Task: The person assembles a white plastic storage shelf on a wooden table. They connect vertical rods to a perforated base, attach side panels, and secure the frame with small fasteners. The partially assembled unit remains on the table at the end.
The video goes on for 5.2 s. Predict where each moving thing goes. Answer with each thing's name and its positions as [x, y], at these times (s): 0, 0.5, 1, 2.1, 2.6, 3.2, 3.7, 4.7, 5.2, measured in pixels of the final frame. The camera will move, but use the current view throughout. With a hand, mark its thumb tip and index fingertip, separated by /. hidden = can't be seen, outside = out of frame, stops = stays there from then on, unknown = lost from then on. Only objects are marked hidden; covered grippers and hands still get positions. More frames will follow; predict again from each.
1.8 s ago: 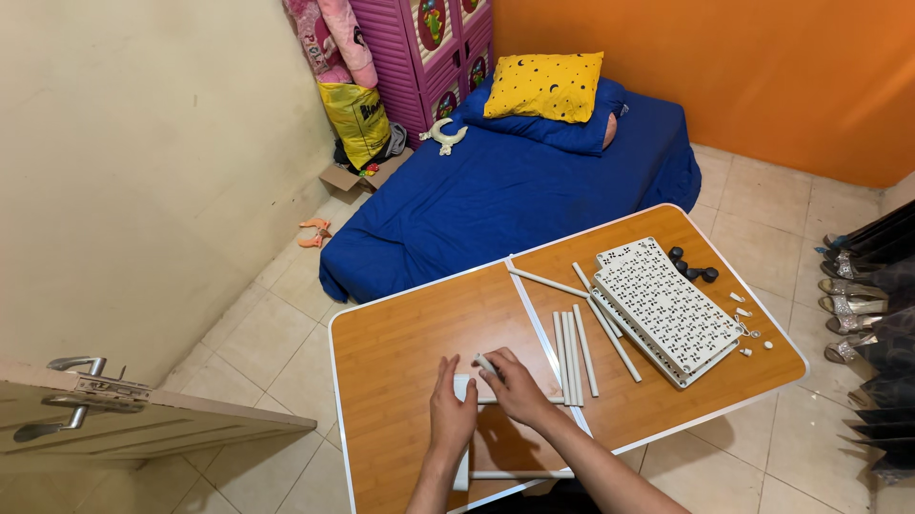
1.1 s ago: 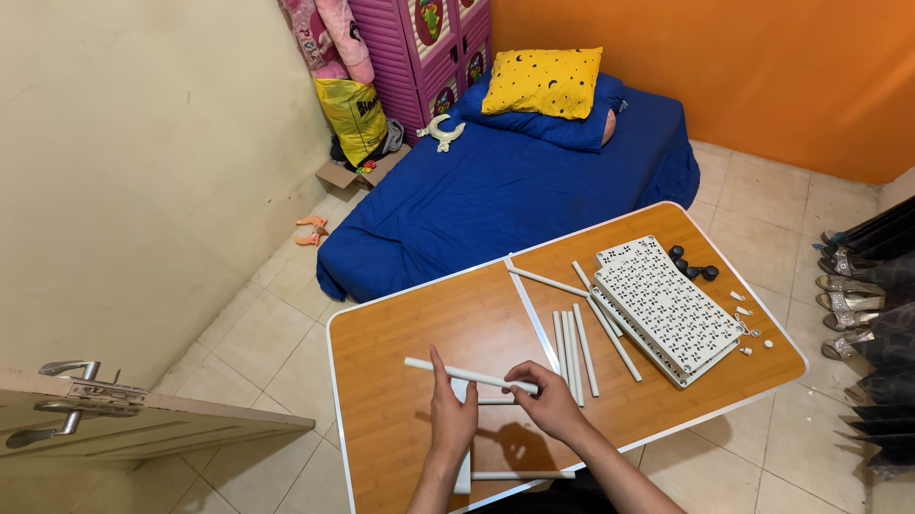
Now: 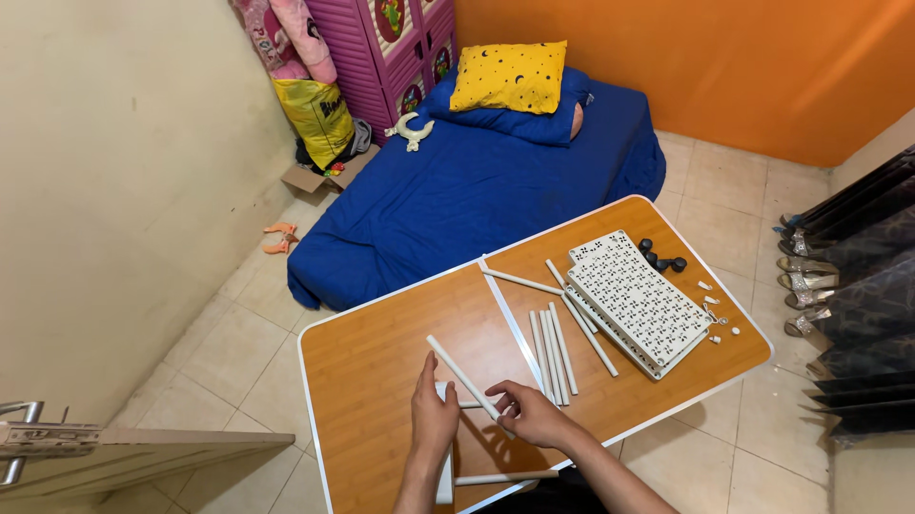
white plastic rod: [466, 381] [495, 364] [511, 363] [584, 345] stops
white perforated shelf panel with two rods attached: [446, 440] [451, 432] [459, 425] [480, 396] [461, 397] [434, 385] [470, 401] [457, 370] [461, 366]
left hand: [450, 382]/[429, 352] [450, 376]/[436, 351] [465, 370]/[451, 343] [452, 379]/[445, 348] [427, 381]/[423, 352] [399, 413]/[398, 373] [457, 487]/[456, 443] [470, 391]/[436, 355] [409, 388]/[378, 379]
right hand: [503, 420]/[489, 396] [515, 411]/[508, 386] [536, 410]/[530, 388] [594, 374]/[586, 365] [561, 408]/[553, 404] [529, 365]/[523, 358] [487, 343]/[486, 334] [489, 426]/[490, 420] [482, 418]/[479, 405]

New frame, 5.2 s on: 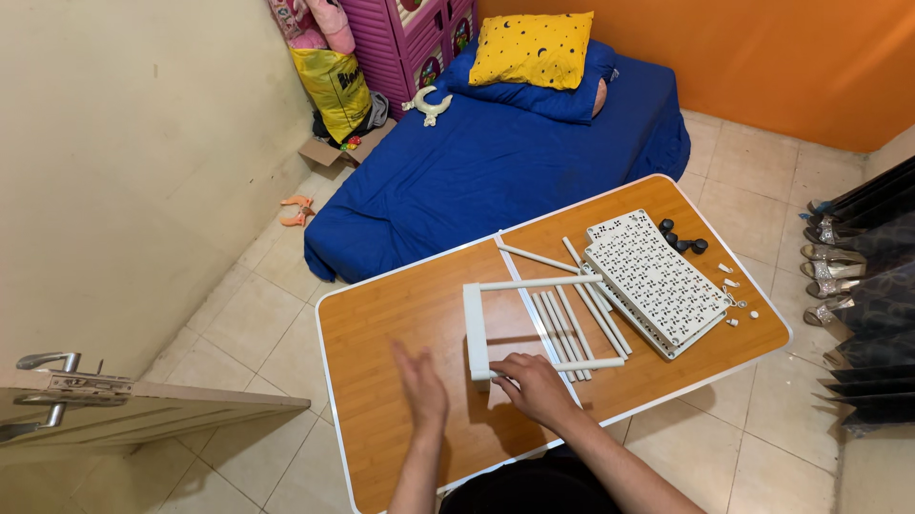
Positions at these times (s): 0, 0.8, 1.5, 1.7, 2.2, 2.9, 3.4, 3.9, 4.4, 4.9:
white perforated shelf panel with two rods attached: [476, 331] [475, 327] [473, 324] [477, 328] [476, 326] [478, 327] [476, 331] [484, 319] [608, 276] [723, 280]
left hand: [424, 351]/[394, 342] [469, 349]/[440, 329] [485, 351]/[457, 329] [466, 346]/[433, 329] [476, 349]/[453, 330] [482, 361]/[470, 335] [446, 379]/[435, 375] [494, 347]/[474, 319] [620, 313]/[604, 271] [721, 314]/[711, 271]
right hand: [495, 381]/[492, 369] [492, 380]/[491, 368] [495, 378]/[492, 367] [494, 378]/[492, 367] [494, 379]/[491, 367] [496, 380]/[493, 368] [493, 380]/[492, 368] [510, 376]/[504, 362] [619, 350]/[621, 339] [709, 353]/[717, 345]

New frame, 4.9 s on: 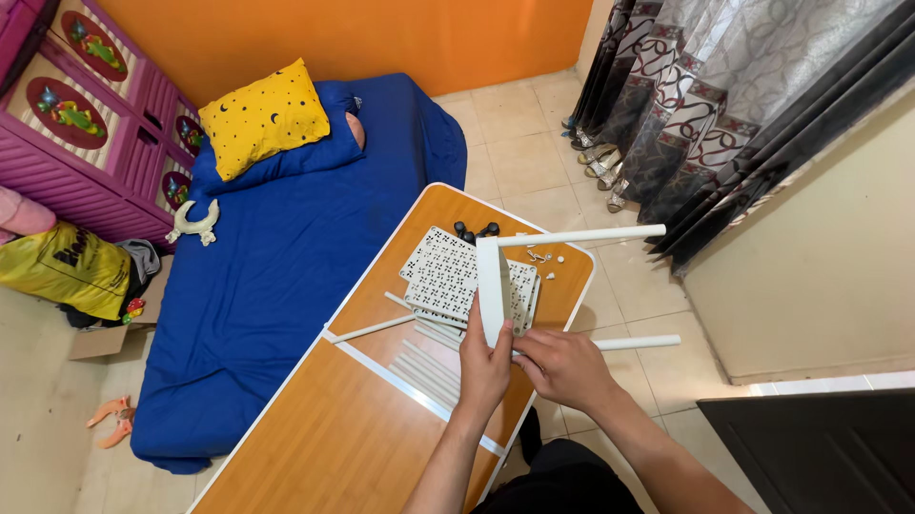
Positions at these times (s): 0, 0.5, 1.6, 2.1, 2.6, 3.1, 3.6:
white perforated shelf panel with two rods attached: [493, 291] [475, 283] [435, 311] [336, 403] [308, 471] [309, 486] [313, 478]
gray cloth: hidden hidden [356, 511] outside outside outside outside
left hand: [507, 323]/[482, 287] [495, 311]/[463, 278] [397, 399]/[377, 387] outside outside outside [366, 501]/[355, 471]
right hand: [520, 360]/[520, 349] [509, 346]/[507, 335] [468, 363]/[462, 351] [387, 440]/[380, 431] [360, 496]/[353, 488] [361, 509]/[354, 500] [380, 497]/[364, 487]

